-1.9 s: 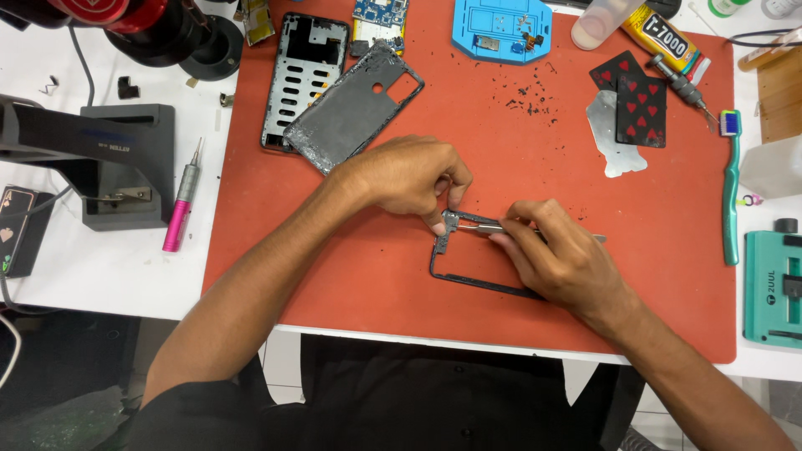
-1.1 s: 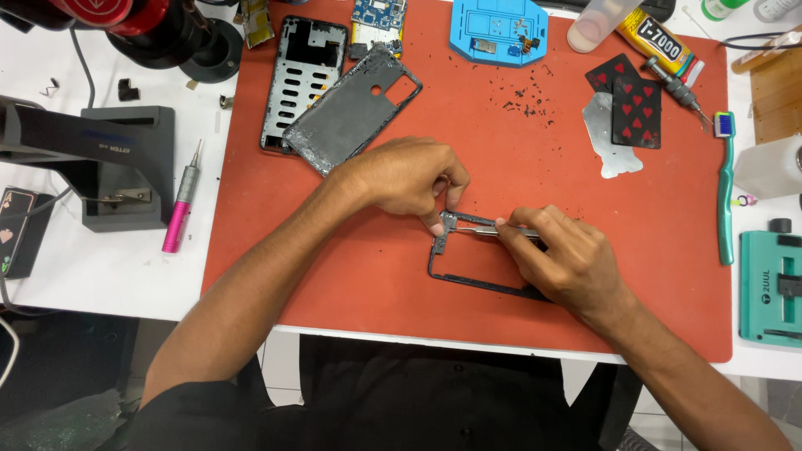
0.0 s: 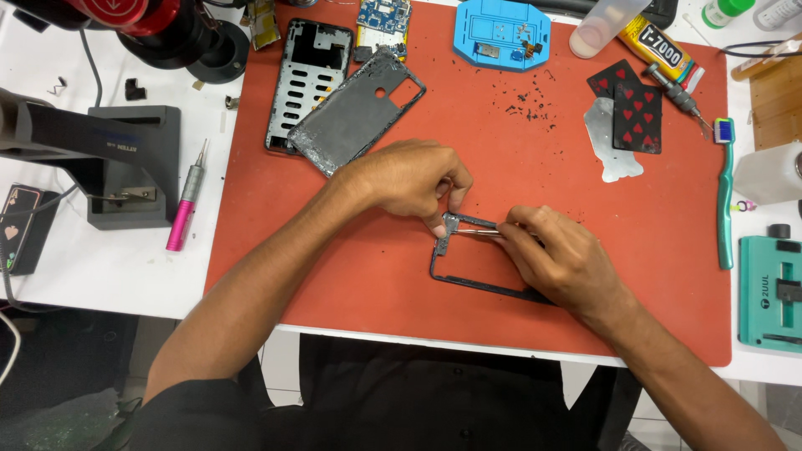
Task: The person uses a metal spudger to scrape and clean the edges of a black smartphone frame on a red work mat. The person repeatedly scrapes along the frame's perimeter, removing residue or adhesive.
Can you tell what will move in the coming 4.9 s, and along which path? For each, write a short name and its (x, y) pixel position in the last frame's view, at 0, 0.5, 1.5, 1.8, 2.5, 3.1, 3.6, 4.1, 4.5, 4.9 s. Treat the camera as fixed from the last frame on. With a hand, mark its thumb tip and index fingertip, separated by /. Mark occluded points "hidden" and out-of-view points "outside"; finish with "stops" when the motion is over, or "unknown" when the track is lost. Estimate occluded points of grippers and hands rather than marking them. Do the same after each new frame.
metal tweezers: (526, 233) (529, 231) (554, 219) (566, 217) (570, 238) (569, 238) (568, 239) (566, 231) (635, 162) (639, 123)
left hand: (438, 238)/(451, 214) (437, 238)/(450, 214) (439, 234)/(453, 211) (496, 201)/(498, 191) (505, 214)/(503, 214) (510, 221)/(507, 218) (510, 227)/(503, 220) (511, 210)/(499, 208) (504, 161)/(481, 167) (528, 104)/(506, 111)
right hand: (506, 224)/(506, 230) (502, 227)/(505, 228) (522, 207)/(515, 206) (525, 201)/(523, 197) (523, 214)/(534, 226) (526, 217)/(557, 242) (524, 218)/(558, 242) (518, 220)/(560, 239) (576, 177)/(625, 179) (577, 157)/(629, 142)

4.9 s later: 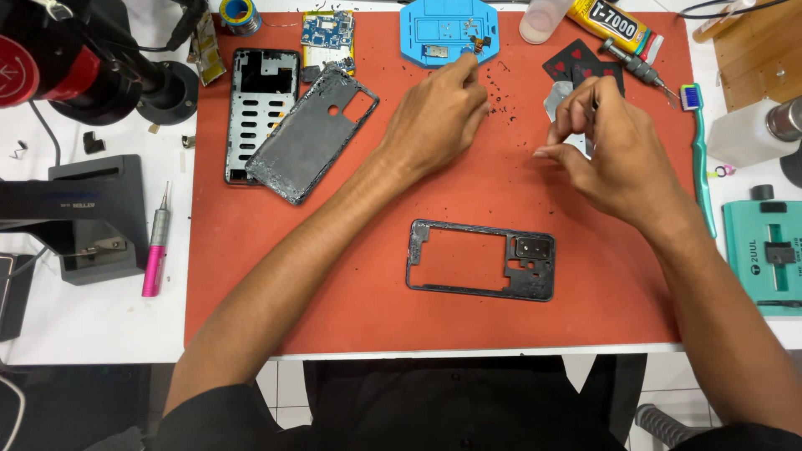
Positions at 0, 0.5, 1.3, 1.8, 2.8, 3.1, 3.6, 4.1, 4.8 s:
metal tweezers: (593, 106) (568, 83) (555, 58) (547, 96) (473, 193) (462, 183) (457, 180) (455, 178) (472, 195)
left hand: (483, 100)/(463, 111) (458, 94)/(493, 80) (466, 89)/(470, 81) (459, 144)/(441, 144) (407, 233)/(413, 222) stops
right hand: (538, 148)/(584, 127) (553, 118)/(569, 99) (511, 110)/(554, 84) (497, 119)/(531, 87) (450, 212)/(441, 224) (437, 199)/(433, 218) (430, 190)/(438, 215) (429, 194)/(439, 215) (447, 221)/(436, 225)

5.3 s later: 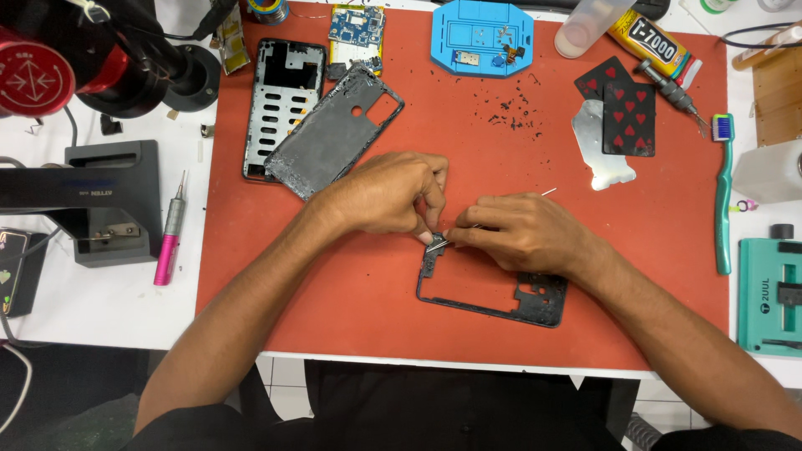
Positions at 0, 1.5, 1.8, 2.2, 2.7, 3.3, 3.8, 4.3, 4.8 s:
right hand: (460, 233)/(454, 238) (467, 230)/(464, 223) (482, 227)/(474, 232) (478, 220)/(469, 222) (467, 228)/(466, 221) (470, 233)/(461, 230) (466, 218)/(462, 227) (460, 240)/(467, 231) (464, 237)/(473, 231)

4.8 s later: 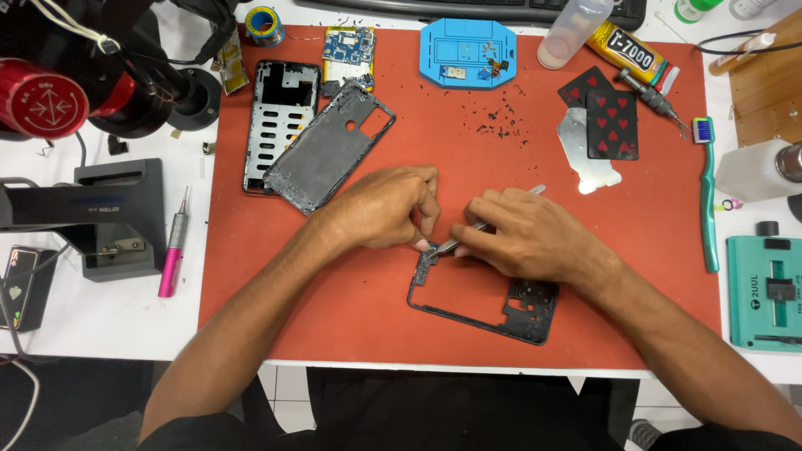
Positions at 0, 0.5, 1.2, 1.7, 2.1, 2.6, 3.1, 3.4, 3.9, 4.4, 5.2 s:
black smartphone frame: (482, 293) (482, 293) (481, 294) (477, 301) (477, 303) (476, 302) (475, 305) (473, 312) (471, 312) (469, 316) (466, 320)
metal tweezers: (485, 222) (479, 218) (479, 215) (476, 220) (482, 229) (479, 225) (476, 233) stops
right hand: (456, 243)/(465, 237) (463, 230)/(465, 236) (462, 233)/(450, 230) (455, 234)/(449, 235) (462, 238)/(455, 243) (461, 233)/(454, 242) (460, 236)/(458, 238) (453, 245)/(452, 237) (459, 242)/(460, 247) (453, 249)/(465, 246) (464, 245)/(445, 243)

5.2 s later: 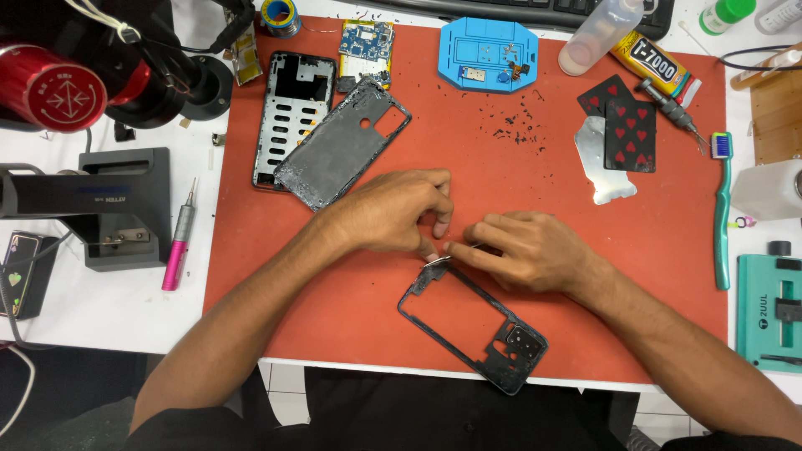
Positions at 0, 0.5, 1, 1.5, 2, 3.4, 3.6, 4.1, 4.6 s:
black smartphone frame: (472, 326) (474, 325) (474, 325) (474, 325) (474, 325) (474, 325) (476, 320) (506, 287) (515, 263)
metal tweezers: (491, 244) (513, 226) (529, 230) (539, 227) (544, 212) (527, 242) (521, 255) (532, 243) (557, 220)
left hand: (433, 264)/(432, 237) (447, 253)/(441, 254) (463, 229)/(452, 248) (466, 231)/(452, 243) (474, 228)/(465, 228) (473, 148)/(475, 146) (479, 150)/(466, 157) (487, 170)/(472, 177) (473, 222)/(469, 206)
right hand: (477, 252)/(457, 248) (472, 238)/(468, 223) (480, 237)/(497, 239) (486, 230)/(512, 236) (485, 216)/(511, 218) (472, 262)/(486, 252) (464, 278)/(478, 262) (480, 246)/(484, 237) (500, 229)/(503, 217)

